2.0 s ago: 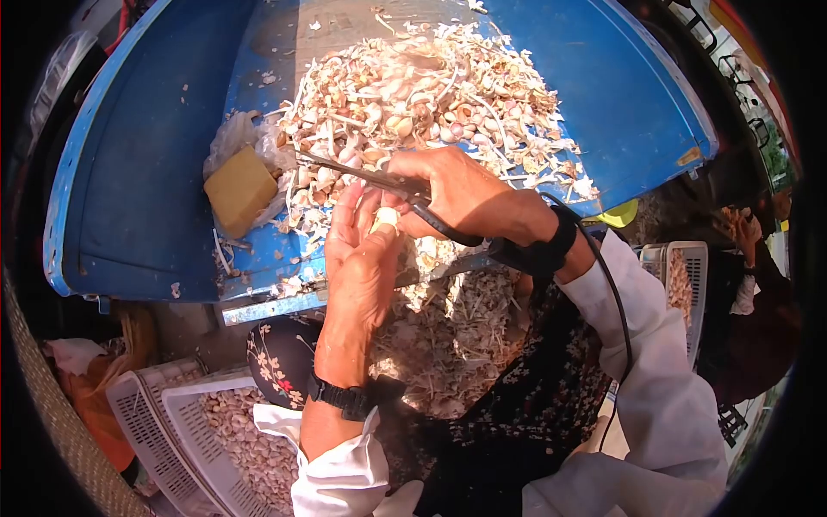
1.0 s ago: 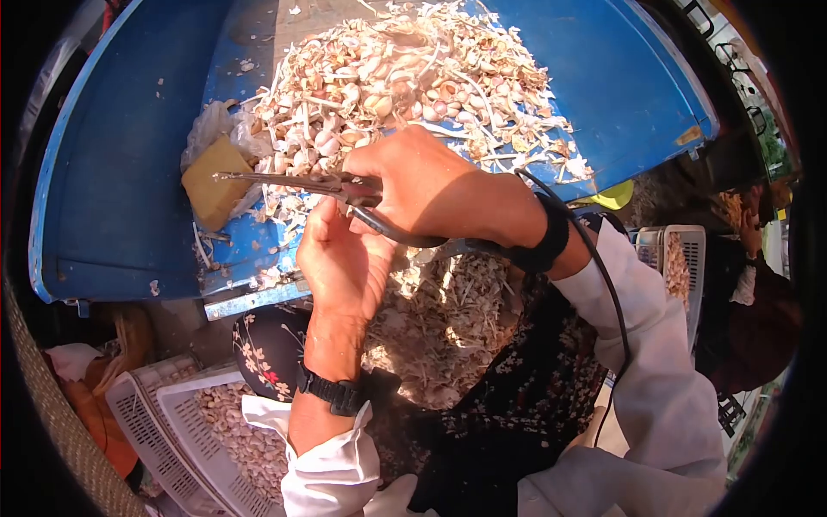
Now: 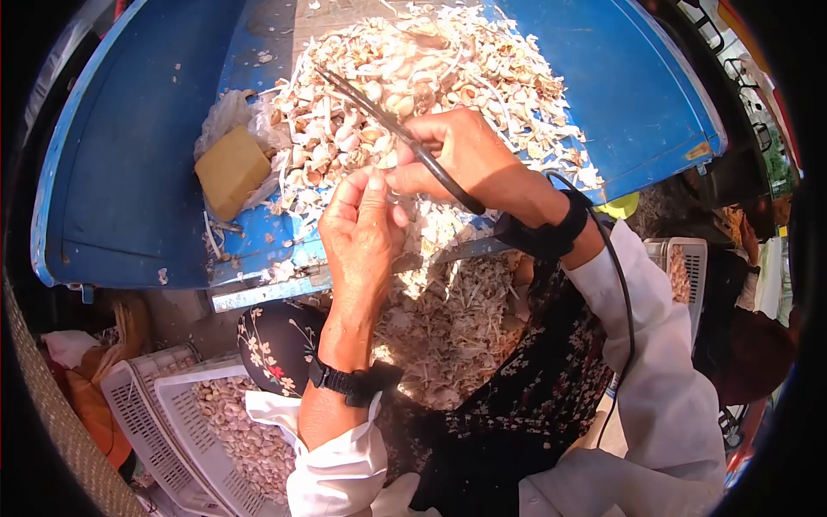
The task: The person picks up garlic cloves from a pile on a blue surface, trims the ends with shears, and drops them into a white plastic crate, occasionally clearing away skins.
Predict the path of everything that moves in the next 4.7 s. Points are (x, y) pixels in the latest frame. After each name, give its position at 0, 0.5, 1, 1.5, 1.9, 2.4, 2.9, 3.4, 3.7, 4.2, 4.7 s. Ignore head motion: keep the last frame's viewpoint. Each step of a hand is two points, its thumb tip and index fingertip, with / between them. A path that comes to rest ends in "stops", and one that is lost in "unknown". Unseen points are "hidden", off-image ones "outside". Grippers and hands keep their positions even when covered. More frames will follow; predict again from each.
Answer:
black-handled metal shears: (408, 140) (451, 176) (415, 135) (427, 156) (405, 172) (407, 189) (378, 145) (376, 161) (431, 134) (462, 214) (417, 122)
small pinkish garlic clove: hidden hidden hidden (368, 171) (336, 189) (314, 195) hidden hidden hidden hidden hidden
white garlic clove: hidden hidden hidden hidden hidden hidden hidden (368, 182) (391, 181) (375, 177) hidden
handful of trimmed garlic cloves: hidden hidden (378, 226) (365, 226) (354, 226) (339, 234) (369, 240) hidden hidden hidden (397, 232)
left hand: (378, 176)/(390, 177) (368, 178)/(382, 168) (359, 174)/(383, 189) (356, 177)/(376, 168) (342, 187)/(349, 177) (304, 190)/(327, 201) (331, 188)/(361, 201) (379, 179)/(394, 189) (389, 181)/(404, 178) (376, 178)/(385, 173) (375, 181)/(391, 188)
right hand: (399, 177)/(418, 168) (445, 209)/(482, 188) (421, 151)/(427, 141) (443, 170)/(450, 159) (422, 180)/(427, 168) (421, 203)/(429, 189) (401, 147)/(399, 147) (396, 189)/(398, 161) (422, 180)/(434, 155) (449, 230)/(474, 222) (442, 132)/(441, 123)

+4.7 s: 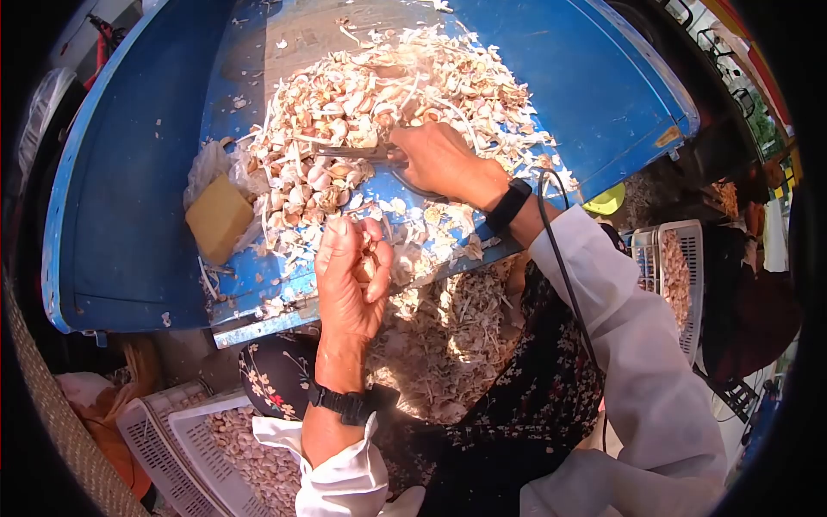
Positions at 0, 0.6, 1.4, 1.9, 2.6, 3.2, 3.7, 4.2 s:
black-handled metal shears: (382, 154) (346, 230) (769, 194) (668, 147) (487, 94) (412, 161) (411, 142) (409, 137)
garlic clove with papery skin: hidden hidden hidden hidden hidden (397, 211) (383, 205) (373, 206)
left hand: (340, 221)/(356, 225) (366, 225)/(373, 221) (355, 234)/(360, 225) (360, 204)/(373, 198) (369, 206)/(384, 212) (381, 205)/(395, 211) (368, 204)/(379, 205) (374, 203)/(374, 193)
right hand: (408, 160)/(405, 152) (371, 223)/(383, 205) (746, 162)/(743, 166) (641, 180)/(648, 177) (487, 110)/(498, 106) (412, 199)/(412, 192) (391, 187)/(399, 186) (385, 190)/(379, 185)

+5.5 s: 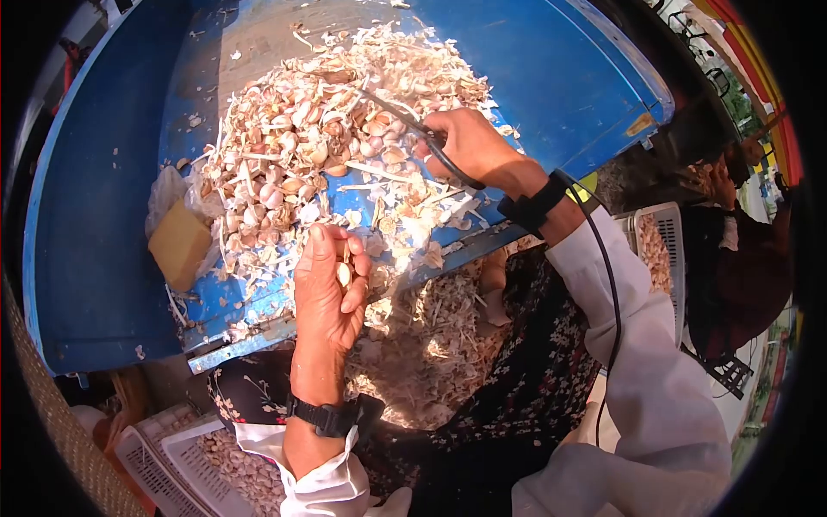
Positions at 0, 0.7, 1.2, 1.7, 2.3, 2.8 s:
black-handled metal shears: (424, 133) (406, 155) (407, 144) (365, 179) (376, 246) (329, 156)
handful of trimmed garlic cloves: (344, 271) (332, 272) (334, 275) (337, 274) (319, 280) hidden
white garlic clove: hidden hidden hidden (322, 223) (288, 237) hidden
left hand: (316, 228)/(340, 235) (309, 233)/(322, 225) (319, 238)/(323, 225) (315, 230)/(326, 218) (281, 243)/(289, 229) (165, 434)/(162, 421)
right hand: (432, 158)/(428, 148) (405, 173)/(408, 162) (413, 158)/(420, 154) (348, 219)/(363, 193) (367, 269)/(401, 246) (334, 166)/(349, 157)

